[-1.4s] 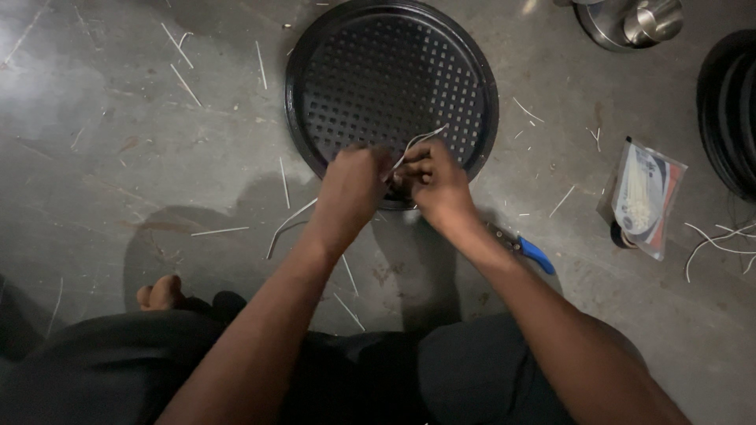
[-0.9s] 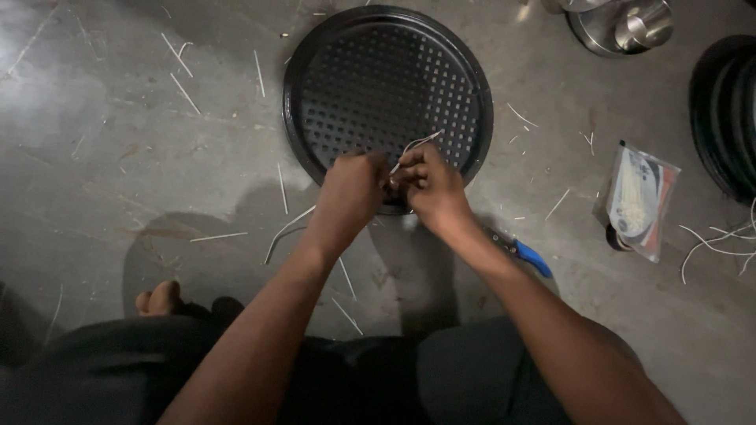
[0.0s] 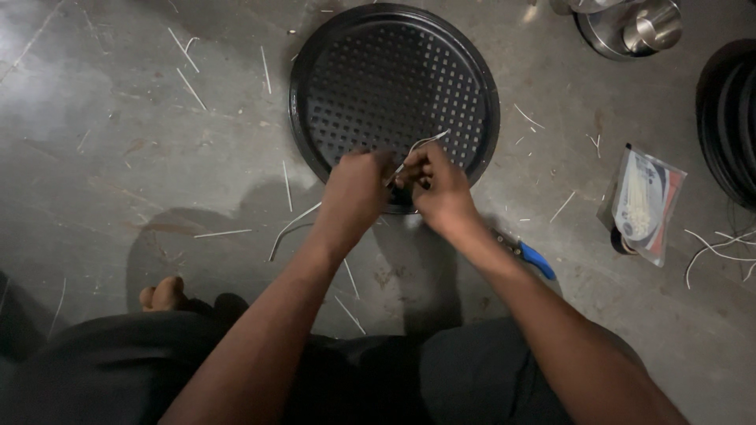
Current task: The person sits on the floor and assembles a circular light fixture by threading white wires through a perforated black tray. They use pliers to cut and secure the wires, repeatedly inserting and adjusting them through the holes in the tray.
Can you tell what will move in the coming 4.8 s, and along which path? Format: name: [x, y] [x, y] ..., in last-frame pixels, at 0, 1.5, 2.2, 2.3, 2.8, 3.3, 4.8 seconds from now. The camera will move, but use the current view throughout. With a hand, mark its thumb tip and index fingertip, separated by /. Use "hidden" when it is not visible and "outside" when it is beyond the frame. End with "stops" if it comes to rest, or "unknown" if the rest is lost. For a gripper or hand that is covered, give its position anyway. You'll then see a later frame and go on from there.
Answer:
white electrical wire: [396, 174] [397, 175] [393, 147] [394, 147] [392, 151] [392, 154] [385, 172]
left hand: [388, 176]/[392, 167] [381, 193]/[379, 181] [381, 183]/[386, 162] [378, 186]/[385, 165] [384, 185]/[387, 175] [382, 185]/[388, 165] [370, 191]/[371, 190]
right hand: [416, 185]/[410, 163] [434, 151]/[442, 147] [405, 98]/[416, 87] [404, 100]/[418, 90] [400, 112]/[407, 79] [401, 118]/[416, 94] [400, 116]/[410, 98]

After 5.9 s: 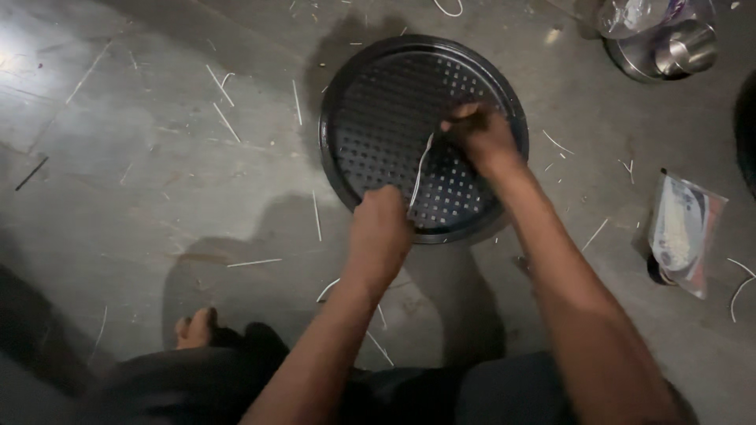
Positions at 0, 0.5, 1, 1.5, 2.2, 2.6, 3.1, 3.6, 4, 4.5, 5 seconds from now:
white electrical wire: [413, 201] [424, 171] [425, 171] [428, 170] [440, 160] [441, 155] [444, 163] [456, 157] [460, 169] [422, 207] [412, 190]
left hand: [398, 211]/[393, 211] [412, 201]/[400, 209] [409, 213]/[407, 208] [406, 212]/[405, 206] [410, 199]/[394, 199] [396, 203]/[394, 201] [388, 212]/[391, 207] [393, 198]/[388, 201] [397, 196]/[389, 200] [400, 216]/[392, 210] [406, 210]/[396, 189]
right hand: [437, 127]/[450, 113] [428, 214]/[406, 200] [437, 218]/[402, 194] [430, 215]/[403, 199] [433, 213]/[402, 182] [432, 205]/[404, 183] [426, 218]/[422, 213] [420, 210]/[419, 202] [399, 192]/[399, 190] [439, 180]/[456, 192] [452, 145]/[448, 143]

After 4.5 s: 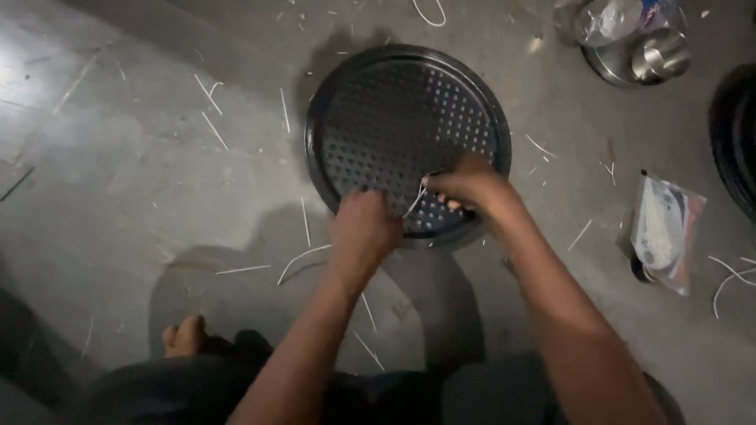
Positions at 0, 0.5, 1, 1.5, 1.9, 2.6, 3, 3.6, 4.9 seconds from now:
white electrical wire: [411, 209] [399, 193] [402, 185] [386, 211] [389, 205] [408, 169] [401, 192] [396, 199] [406, 183]
left hand: [389, 219]/[381, 213] [395, 212]/[385, 192] [400, 224]/[394, 197] [372, 222]/[359, 204] [377, 237]/[377, 229] [392, 198]/[405, 183] [400, 197]/[380, 169] [403, 190]/[377, 171] [385, 172]/[375, 175]
right hand: [427, 182]/[444, 193] [438, 147]/[434, 145] [415, 130]/[422, 139] [414, 128]/[417, 133] [412, 130]/[416, 137] [411, 140]/[422, 122] [414, 144]/[428, 116] [416, 216]/[411, 199] [405, 189]/[401, 200]

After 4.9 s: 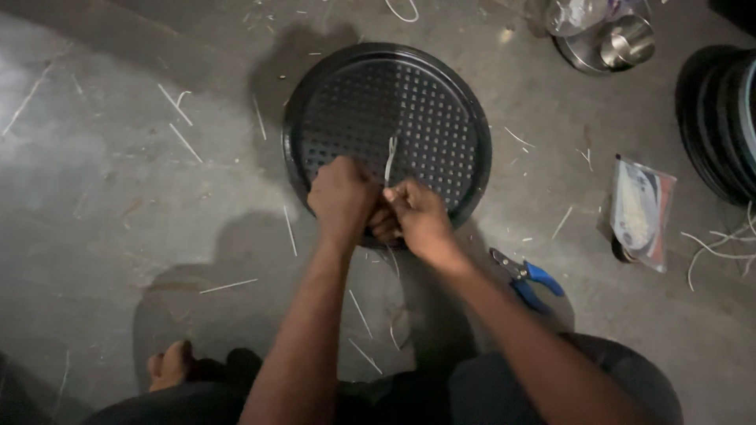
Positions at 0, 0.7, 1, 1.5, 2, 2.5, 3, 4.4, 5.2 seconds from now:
white electrical wire: [387, 183] [390, 205] [388, 198] [388, 191] [383, 223] [392, 248] stops
clear packet of zip ties: [641, 213] [636, 196] [619, 207] [625, 198] [580, 236] [567, 214] [449, 148] [454, 135] [607, 132]
left hand: [365, 173]/[355, 176] [383, 187]/[356, 175] [376, 183]/[351, 177] [373, 173]/[356, 165] [373, 167]/[362, 163] [398, 137]/[369, 140] [423, 105]/[445, 137] [410, 124]/[410, 134] [413, 117]/[425, 133]
right hand: [387, 189]/[384, 201] [651, 169]/[655, 179] [613, 202]/[636, 200] [598, 190]/[633, 186] [574, 210]/[590, 220] [572, 205]/[581, 192] [439, 164]/[436, 148] [427, 172]/[435, 163] [588, 152]/[595, 144]

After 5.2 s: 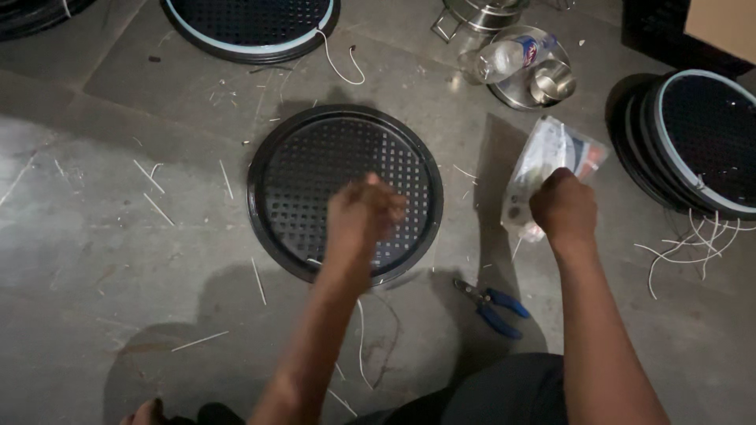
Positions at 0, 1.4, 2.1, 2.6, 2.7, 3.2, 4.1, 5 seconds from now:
black perforated round tray: [345, 195] [345, 195] [345, 195] [352, 190] [354, 190] [371, 187] [367, 186] [360, 197]
clear packet of zip ties: [547, 175] [474, 204] [518, 215] stops
bunch of white zip ties: [380, 203] [351, 203] [408, 179] stops
white zip tie: hidden hidden [424, 159] [379, 195] [384, 199] [397, 196] [401, 198] [380, 212]
left hand: [373, 178]/[386, 191] [340, 169]/[347, 180] [291, 185]/[270, 195] [271, 203]/[257, 214] [261, 193]/[266, 207] [302, 192]/[329, 182] [302, 188]/[343, 192] [279, 223]/[264, 215]
right hand: [544, 191]/[549, 183] [587, 173]/[596, 142] [441, 185]/[432, 178] [402, 206]/[397, 201] [403, 205]/[399, 200] [405, 199]/[403, 194] [426, 205]/[412, 196] [403, 212]/[393, 204]

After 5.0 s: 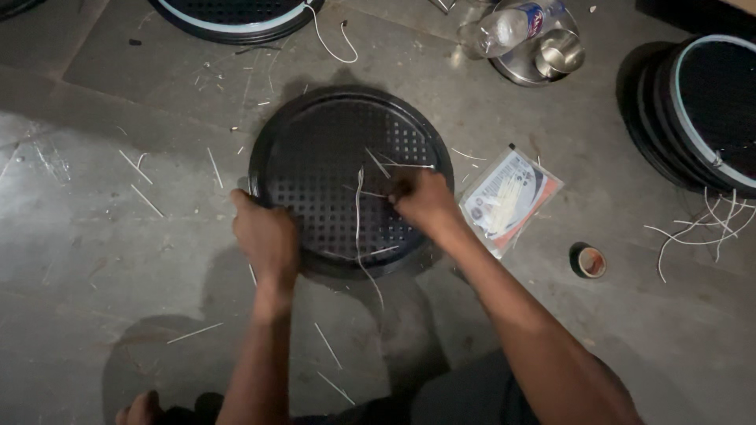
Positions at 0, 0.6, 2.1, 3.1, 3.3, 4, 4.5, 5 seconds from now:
black perforated round tray: [351, 181] [343, 196] [343, 196] [355, 183] [354, 190] [357, 187] [359, 183] [351, 184]
white zip tie: [374, 195] [368, 206] [387, 193] [403, 187] [401, 189] [403, 195] [403, 194] [384, 187]
left hand: [269, 210]/[254, 202] [333, 206]/[333, 186] [285, 217]/[241, 215] [266, 178]/[281, 165] [265, 181]/[287, 166] [269, 179]/[313, 175] [290, 190]/[316, 184] [214, 163]/[261, 168]
right hand: [398, 194]/[387, 187] [392, 205]/[388, 192] [418, 178]/[421, 170] [440, 172]/[441, 169] [433, 179]/[433, 172] [434, 186]/[429, 182] [431, 187]/[428, 180] [414, 182]/[412, 176]

